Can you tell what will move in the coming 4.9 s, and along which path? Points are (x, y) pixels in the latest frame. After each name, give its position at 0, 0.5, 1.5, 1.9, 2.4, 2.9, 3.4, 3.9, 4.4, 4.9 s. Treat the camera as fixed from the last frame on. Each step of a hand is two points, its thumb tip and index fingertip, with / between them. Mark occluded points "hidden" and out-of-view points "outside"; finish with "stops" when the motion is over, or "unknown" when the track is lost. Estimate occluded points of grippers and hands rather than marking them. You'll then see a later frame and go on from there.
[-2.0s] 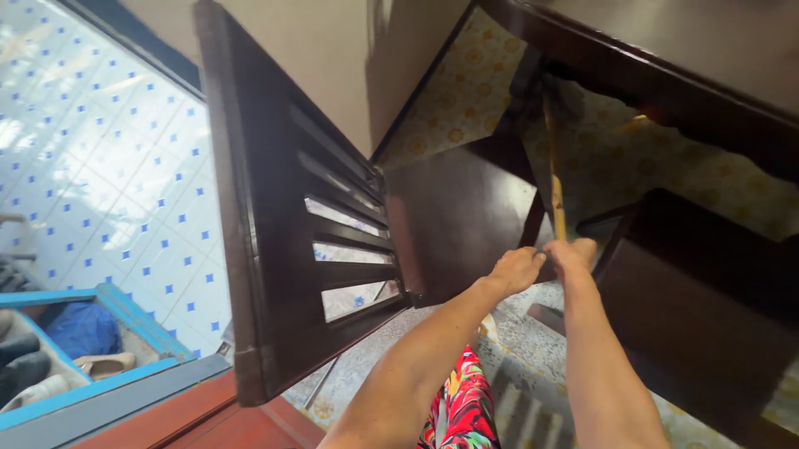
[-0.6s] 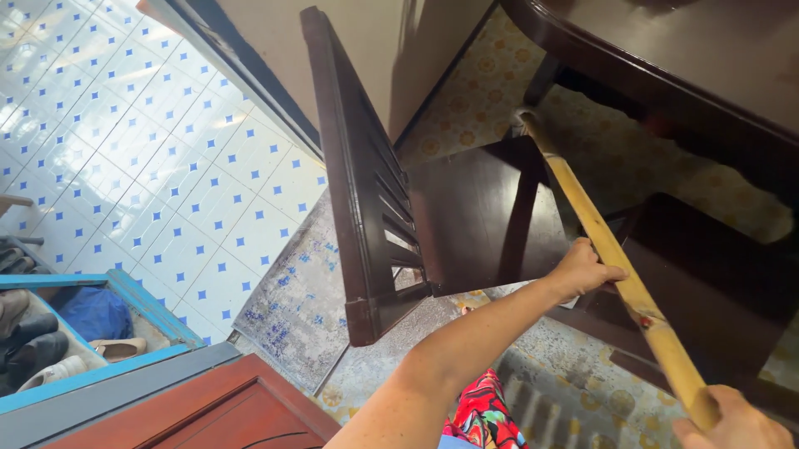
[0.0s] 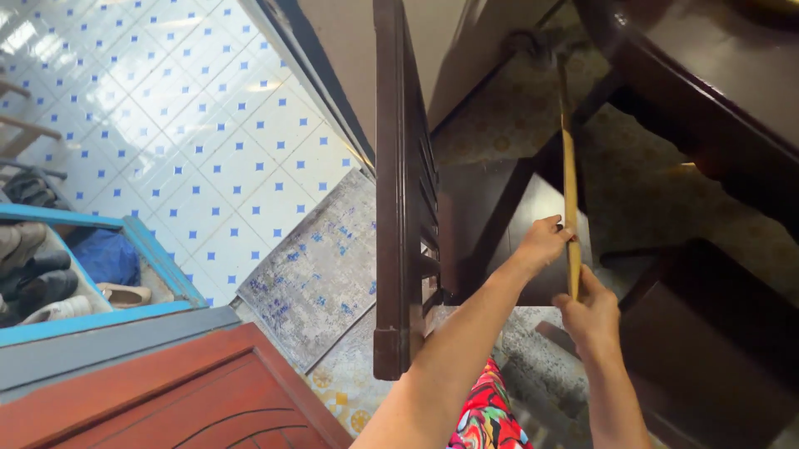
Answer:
bamboo-handled rag mop: (568, 162) (550, 122) (561, 107) (533, 143) (595, 147) (691, 268) (681, 386) outside outside outside
left hand: (570, 233)/(564, 216) (555, 170)/(548, 167) (542, 188)/(535, 173) (582, 180)/(569, 119) (637, 166)/(650, 126) (723, 309)/(748, 276) (713, 412)/(729, 382) outside outside outside
right hand: (559, 296)/(582, 266) (551, 169)/(553, 160) (568, 153)/(574, 141) (675, 167)/(640, 134) (729, 210)/(725, 199) outside outside outside outside outside

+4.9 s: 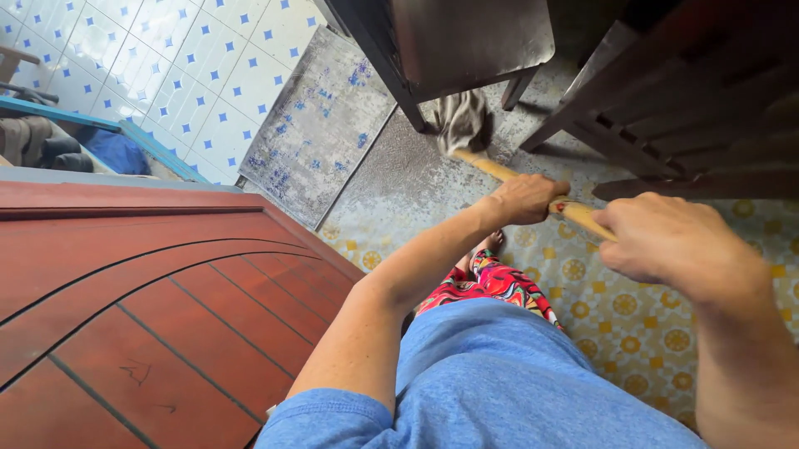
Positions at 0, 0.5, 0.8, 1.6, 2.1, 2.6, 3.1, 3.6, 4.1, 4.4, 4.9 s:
bamboo-handled rag mop: (502, 172) (477, 225) (564, 203) (722, 271) outside outside outside outside outside outside outside
left hand: (544, 203)/(557, 195) (529, 239)/(538, 228) (597, 245)/(619, 224) (730, 297)/(765, 279) outside outside outside outside outside outside outside
right hand: (603, 250)/(607, 241) (621, 282)/(596, 250) (673, 319)/(673, 303) outside outside outside outside outside outside outside outside

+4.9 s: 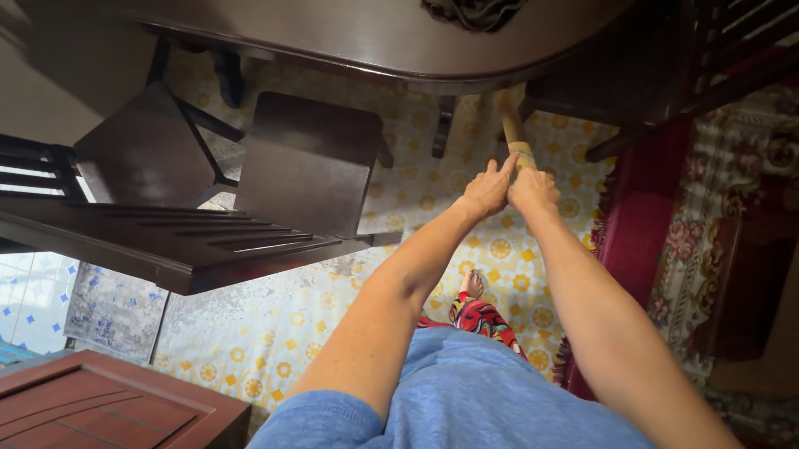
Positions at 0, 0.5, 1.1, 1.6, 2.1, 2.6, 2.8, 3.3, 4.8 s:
bamboo-handled rag mop: (514, 135) (517, 182) (580, 180) (510, 230) (433, 152) (370, 115) (373, 112) (415, 135) (466, 234)
left hand: (506, 197)/(515, 151) (549, 216)/(565, 187) (589, 230)/(612, 204) (577, 256)/(572, 247) (463, 179)/(475, 166) (401, 162)/(414, 129) (413, 149)/(417, 112) (460, 163)/(476, 136) (531, 247)/(532, 225)
right hand: (513, 190)/(526, 176) (589, 241)/(587, 230) (600, 261)/(602, 253) (659, 301)/(633, 263) (476, 216)/(482, 207) (405, 164)/(406, 146) (418, 153)/(421, 139) (468, 182)/(473, 165) (587, 284)/(571, 268)

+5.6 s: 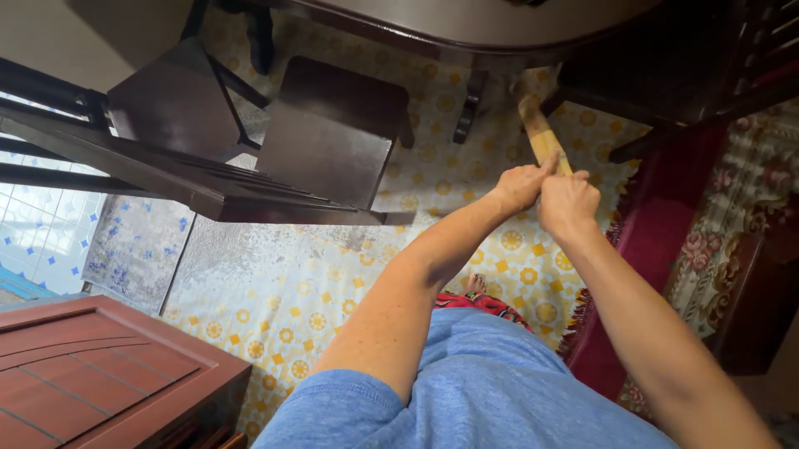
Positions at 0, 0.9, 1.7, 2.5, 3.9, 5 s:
bamboo-handled rag mop: (541, 135) (496, 219) (548, 220) (699, 210) outside outside
left hand: (542, 185)/(552, 150) (555, 252)/(562, 238) (589, 265)/(602, 237) (706, 256)/(737, 239) outside outside
right hand: (548, 203)/(557, 191) (620, 295)/(607, 257) (659, 320)/(662, 310) outside outside outside

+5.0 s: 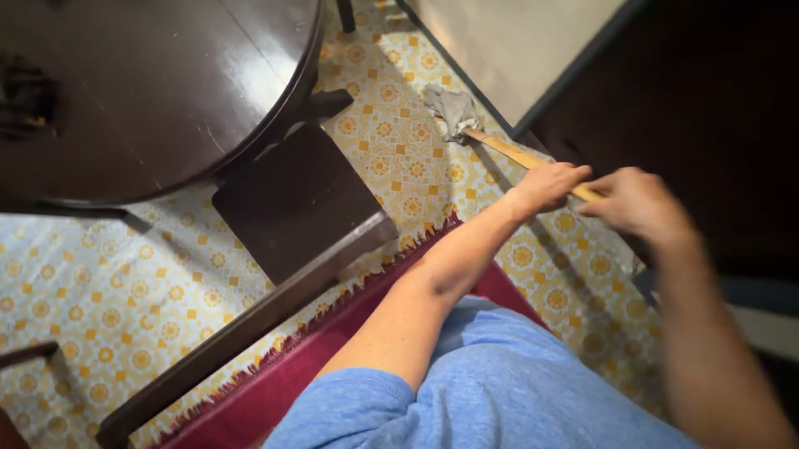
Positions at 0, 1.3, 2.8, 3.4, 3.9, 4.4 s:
bamboo-handled rag mop: (514, 153) outside outside outside outside outside
left hand: (566, 187)/(581, 173) (513, 6)/outside outside outside outside outside
right hand: (580, 212)/(588, 189) outside outside outside outside outside

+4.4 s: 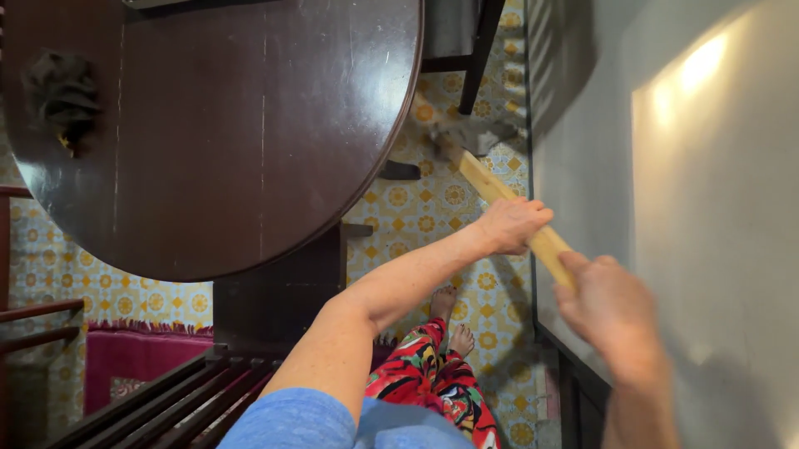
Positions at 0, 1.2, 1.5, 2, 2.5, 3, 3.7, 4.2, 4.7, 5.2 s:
bamboo-handled rag mop: (489, 187) (452, 133) (475, 162) (427, 142) (437, 149) (494, 208) (378, 278) (392, 338) (389, 398) outside
left hand: (524, 241)/(539, 224) (470, 163)/(481, 149) (519, 196)/(524, 175) (470, 152)/(475, 149) (473, 163)/(481, 154) (542, 229)/(559, 216) (427, 287)/(430, 282) (451, 330)/(457, 320) (463, 408)/(462, 396) outside
right hand: (560, 289)/(567, 260) (481, 203)/(486, 186) (549, 228)/(553, 201) (502, 168)/(503, 154) (539, 174)/(541, 163) (597, 297)/(592, 271) (445, 365)/(452, 338) (476, 438)/(479, 413) outside outside

